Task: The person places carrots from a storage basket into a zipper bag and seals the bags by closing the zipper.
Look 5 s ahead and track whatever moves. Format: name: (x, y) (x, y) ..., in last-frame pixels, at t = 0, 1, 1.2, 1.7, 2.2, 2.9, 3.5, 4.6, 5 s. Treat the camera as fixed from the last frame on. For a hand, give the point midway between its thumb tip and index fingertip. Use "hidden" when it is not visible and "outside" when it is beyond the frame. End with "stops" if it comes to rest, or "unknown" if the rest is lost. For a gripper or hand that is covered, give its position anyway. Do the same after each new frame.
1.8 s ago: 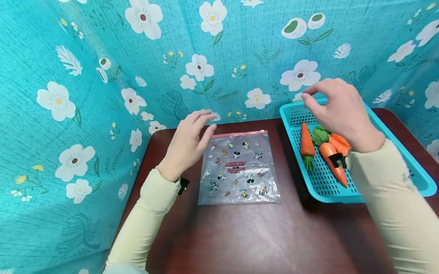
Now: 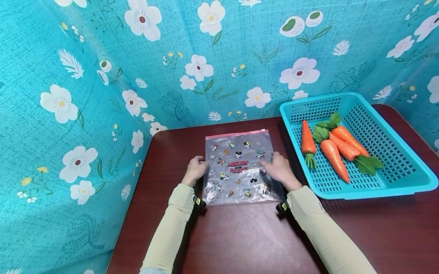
clear printed zipper bag with red seal: (239, 167) (239, 173) (238, 176) (237, 180) (235, 182) (232, 178) (236, 170) (255, 189) (255, 182)
left hand: (209, 159) (212, 163) (212, 164) (211, 165) (209, 161) (209, 157) (219, 159) (248, 187) (242, 191)
right hand: (271, 157) (274, 158) (274, 158) (272, 163) (275, 163) (275, 161) (267, 155) (255, 148) (256, 146)

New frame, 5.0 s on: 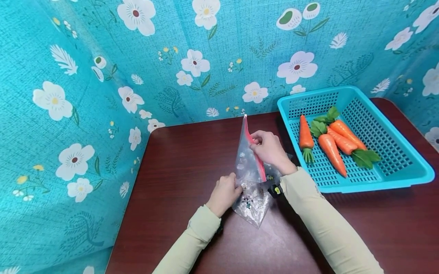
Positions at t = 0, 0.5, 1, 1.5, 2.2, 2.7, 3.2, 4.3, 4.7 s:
clear printed zipper bag with red seal: (252, 178) (258, 178) (262, 186) (260, 188) (261, 185) (265, 175) (266, 176) (272, 172) (273, 171)
left hand: (240, 187) (246, 194) (253, 163) (253, 163) (242, 158) (241, 155) (237, 166) (244, 158) (245, 153)
right hand: (253, 141) (259, 144) (258, 151) (254, 153) (259, 152) (280, 150) (289, 151) (294, 146) (293, 145)

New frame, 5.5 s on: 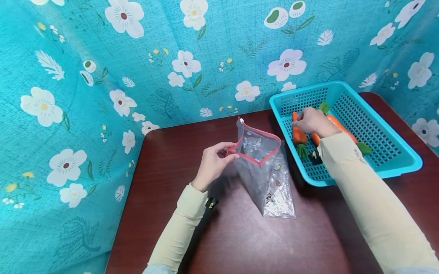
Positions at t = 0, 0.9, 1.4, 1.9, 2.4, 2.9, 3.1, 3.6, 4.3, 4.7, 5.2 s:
carrot with short green stalks: (298, 132) (294, 127) (294, 126) (294, 125) (296, 119) (298, 108) (299, 101) (303, 94) (302, 95) (296, 98) (277, 106)
right hand: (302, 126) (301, 134) (301, 136) (303, 136) (304, 125) (304, 107) (303, 102) (301, 98) (298, 97) (293, 99) (275, 108)

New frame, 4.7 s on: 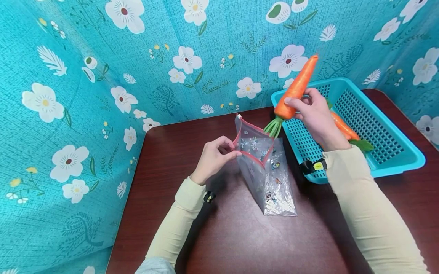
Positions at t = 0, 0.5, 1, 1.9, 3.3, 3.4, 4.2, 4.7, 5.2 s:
clear printed zipper bag with red seal: (265, 167) (265, 166) (265, 165) (266, 166) (255, 170) (253, 169) (259, 152) (254, 143) (252, 152)
carrot with short green stalks: (296, 90) (276, 97) (261, 111) (255, 128) (254, 150) (252, 150) (261, 147) (264, 144) (249, 148)
left hand: (241, 152) (242, 151) (243, 150) (243, 149) (241, 154) (240, 154) (228, 145) stops
right hand: (294, 95) (276, 105) (264, 119) (258, 135) (269, 137) (268, 138) (273, 111) (272, 105) (272, 114)

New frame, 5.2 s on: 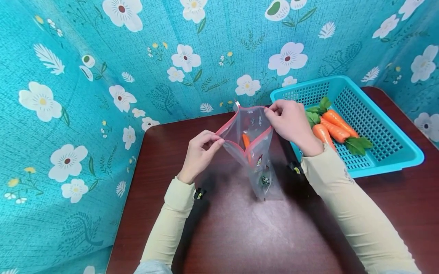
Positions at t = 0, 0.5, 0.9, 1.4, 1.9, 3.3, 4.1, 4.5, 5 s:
carrot with short green stalks: (249, 147) (246, 149) (246, 148) (246, 149) (247, 151) (247, 155) stops
carrot with broad green leaves: (324, 136) (324, 136) (324, 136) (324, 136) (324, 136) (322, 138) (320, 140) (317, 141) (315, 142)
left hand: (227, 142) (229, 146) (232, 148) (233, 149) (236, 148) (237, 150) stops
right hand: (272, 112) (275, 123) (278, 127) (280, 125) (293, 116) (320, 125) (320, 128) (315, 127) (313, 127)

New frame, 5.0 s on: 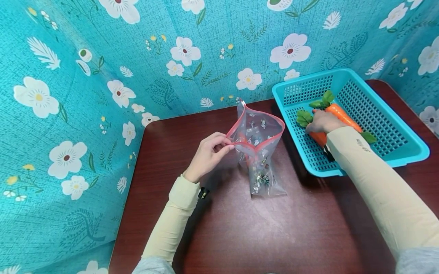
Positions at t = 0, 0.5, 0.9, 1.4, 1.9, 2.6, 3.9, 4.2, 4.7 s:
carrot with broad green leaves: (319, 138) (319, 138) (319, 138) (321, 139) (320, 137) (318, 127) (309, 114) (308, 110) (309, 103)
right hand: (316, 122) (315, 130) (316, 132) (315, 131) (315, 120) (315, 107) (317, 92) (316, 87) (316, 77)

